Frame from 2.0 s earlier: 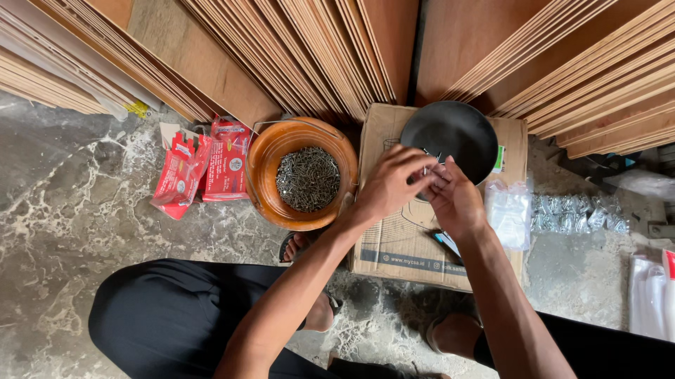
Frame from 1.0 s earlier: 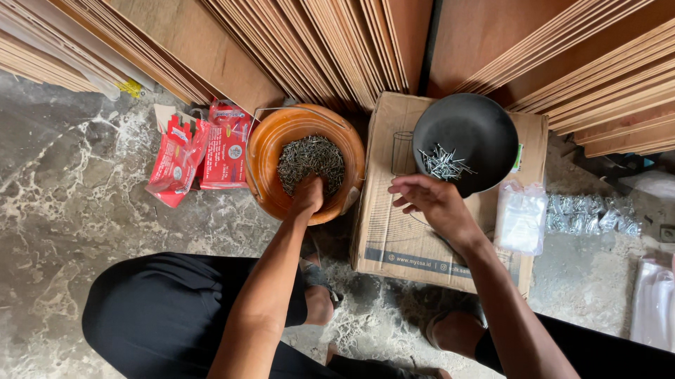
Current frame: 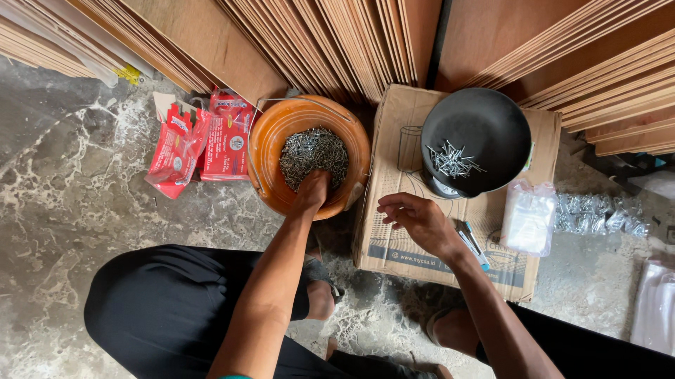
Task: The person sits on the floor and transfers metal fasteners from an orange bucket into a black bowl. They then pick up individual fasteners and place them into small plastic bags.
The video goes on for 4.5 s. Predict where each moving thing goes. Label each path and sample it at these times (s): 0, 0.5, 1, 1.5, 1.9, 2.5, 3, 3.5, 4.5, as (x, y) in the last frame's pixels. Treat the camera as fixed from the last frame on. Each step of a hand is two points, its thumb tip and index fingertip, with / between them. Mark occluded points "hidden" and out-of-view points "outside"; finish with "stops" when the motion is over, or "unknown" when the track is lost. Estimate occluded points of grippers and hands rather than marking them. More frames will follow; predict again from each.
small bunch of silver nails: hidden hidden hidden hidden hidden hidden (322, 156) (442, 167) hidden
left hand: (326, 185)/(330, 188) (326, 192)/(329, 189) (326, 191)/(329, 186) (324, 185)/(327, 183) (321, 181)/(325, 174) (332, 184)/(338, 187) (328, 173)/(329, 169) (431, 154)/(432, 151) (325, 176)/(332, 167)
right hand: (389, 212)/(378, 203) (388, 212)/(376, 204) (386, 214)/(375, 205) (385, 217)/(374, 208) (386, 215)/(376, 207) (385, 216)/(375, 208) (390, 212)/(379, 203) (455, 156)/(440, 150) (439, 178)/(425, 169)

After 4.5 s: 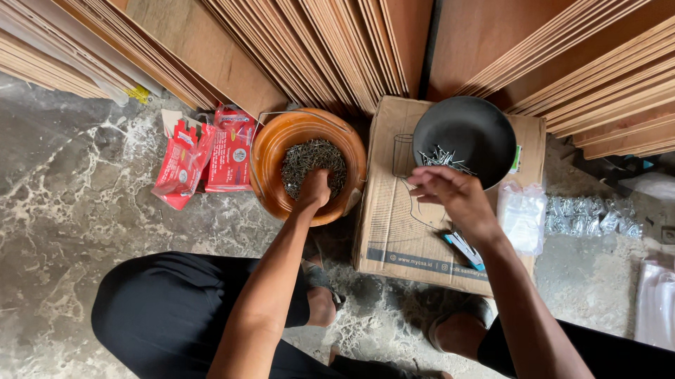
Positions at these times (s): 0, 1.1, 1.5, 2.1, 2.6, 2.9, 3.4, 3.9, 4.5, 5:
small bunch of silver nails: hidden hidden hidden (338, 151) (453, 176) (469, 175) (452, 168) hidden hidden hidden
left hand: (324, 184)/(330, 175) (340, 195)/(341, 188) (333, 185)/(336, 171) (350, 160)/(352, 158) (445, 185)/(454, 178) (418, 165)/(425, 153) (328, 165)/(329, 162) (332, 190)/(339, 180) (341, 181)/(345, 180) (335, 188)/(337, 183)
right hand: (427, 177)/(413, 169) (375, 211)/(367, 205) (375, 214)/(366, 207) (398, 207)/(385, 196) (469, 161)/(439, 165) (490, 152)/(467, 153) (465, 156)/(459, 151) (400, 209)/(388, 197) (387, 215)/(376, 206) (386, 215)/(377, 208)

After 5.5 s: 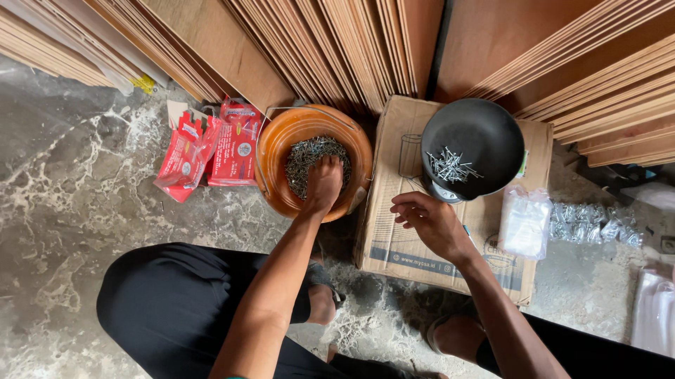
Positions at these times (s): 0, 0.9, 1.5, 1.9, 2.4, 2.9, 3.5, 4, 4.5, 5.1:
small bunch of silver nails: (329, 157) (477, 177) (455, 172) hidden hidden hidden hidden hidden hidden hidden
small bunch of silver nails: hidden hidden hidden hidden hidden hidden hidden hidden (326, 165) (450, 173)
left hand: (343, 164)/(334, 164) (436, 171)/(444, 158) (330, 184)/(339, 175) (340, 187)/(348, 183) (339, 187)/(351, 190) (344, 196)/(347, 194) (336, 193)/(339, 192) (332, 192)/(336, 195) (332, 184)/(335, 172) (445, 167)/(456, 161)
right hand: (404, 211)/(392, 204) (496, 161)/(476, 158) (471, 159)/(460, 157) (426, 187)/(417, 184) (409, 201)/(399, 194) (407, 203)/(398, 195) (406, 204)/(396, 196) (405, 204)/(395, 197) (411, 207)/(400, 198) (453, 176)/(443, 166)

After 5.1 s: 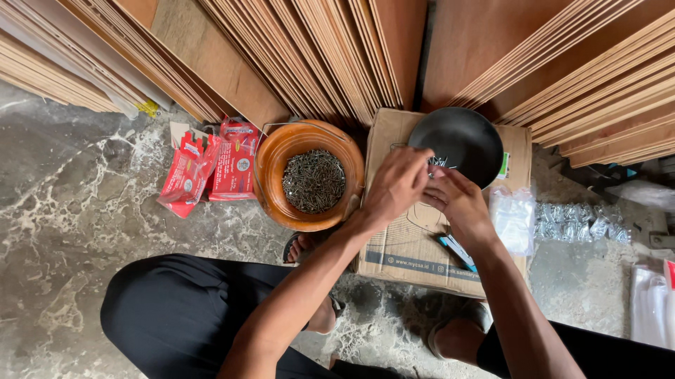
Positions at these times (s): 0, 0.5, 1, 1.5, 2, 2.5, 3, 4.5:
small bunch of silver nails: (431, 172) (452, 180) (444, 169) hidden hidden hidden hidden hidden
small bunch of silver nails: hidden hidden hidden hidden hidden hidden (318, 184) (448, 171)
left hand: (426, 167)/(435, 160) (444, 183)/(450, 172) (339, 169)/(341, 162) (325, 200)/(329, 197) (335, 198)/(336, 201) (332, 195)/(331, 203) (331, 193)/(327, 200) (341, 170)/(340, 166)
right hand: (434, 175)/(426, 167) (466, 167)/(445, 170) (456, 161)/(449, 157) (408, 191)/(400, 183) (386, 208)/(376, 200) (381, 209)/(371, 203) (387, 208)/(377, 202) (466, 163)/(454, 164)

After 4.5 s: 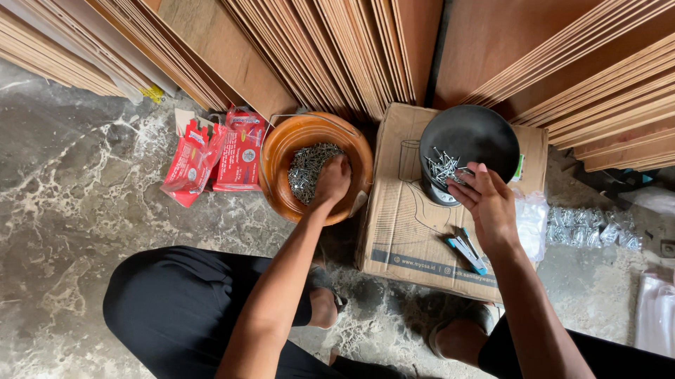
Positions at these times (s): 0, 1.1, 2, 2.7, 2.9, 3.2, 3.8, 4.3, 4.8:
small bunch of silver nails: hidden hidden hidden (335, 174) (345, 171) (351, 166) (461, 182) (461, 170) hidden
left hand: (349, 166)/(349, 161) (338, 197)/(335, 191) (337, 190)/(335, 198) (342, 185)/(339, 186) (348, 179)/(349, 178) (357, 173)/(357, 169) (451, 179)/(461, 171) (344, 176)/(347, 175) (335, 197)/(337, 196)
right hand: (483, 166)/(469, 165) (387, 210)/(378, 205) (386, 216)/(375, 210) (401, 218)/(390, 211) (408, 216)/(398, 209) (413, 213)/(404, 205) (480, 159)/(454, 162) (480, 152)/(468, 151) (401, 214)/(389, 205)

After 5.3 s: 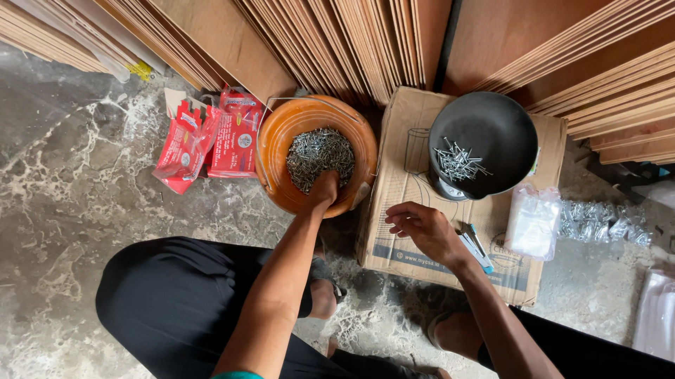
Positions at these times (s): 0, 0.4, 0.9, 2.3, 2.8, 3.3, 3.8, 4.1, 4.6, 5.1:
small bunch of silver nails: hidden hidden (333, 163) (473, 175) hidden hidden hidden hidden hidden hidden
small clear plastic bag: (533, 222) (533, 222) (533, 222) (533, 222) (533, 222) (533, 222) (533, 222) (533, 222) (557, 223) (526, 219)
left hand: (334, 184)/(337, 179) (332, 184)/(334, 176) (335, 168)/(340, 167) (467, 165)/(476, 155) (476, 156)/(490, 146) (519, 213)/(535, 208) (546, 249)/(554, 224) (532, 250)/(547, 220) (553, 253)/(554, 222) (544, 211)/(536, 187)
right hand: (399, 222)/(386, 214) (398, 221)/(387, 213) (411, 219)/(401, 211) (512, 156)/(492, 159) (453, 175)/(447, 163) (551, 207)/(546, 201) (559, 231)/(559, 223) (546, 234)/(546, 224) (604, 224)/(588, 227) (556, 222)/(543, 229)

